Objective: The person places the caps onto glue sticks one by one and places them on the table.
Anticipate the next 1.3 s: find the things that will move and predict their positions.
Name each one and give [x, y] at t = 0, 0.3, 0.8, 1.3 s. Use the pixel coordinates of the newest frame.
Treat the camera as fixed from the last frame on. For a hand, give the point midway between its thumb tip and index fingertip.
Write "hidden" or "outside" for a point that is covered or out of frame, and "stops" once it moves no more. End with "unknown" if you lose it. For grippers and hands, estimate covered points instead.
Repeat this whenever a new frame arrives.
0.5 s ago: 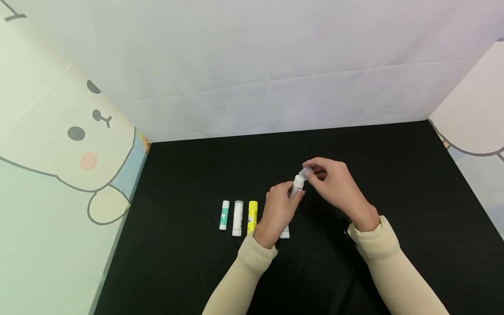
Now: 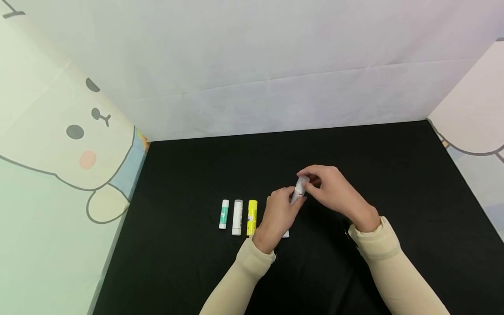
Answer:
right hand: [303, 181] [302, 185] [303, 189] [302, 191]

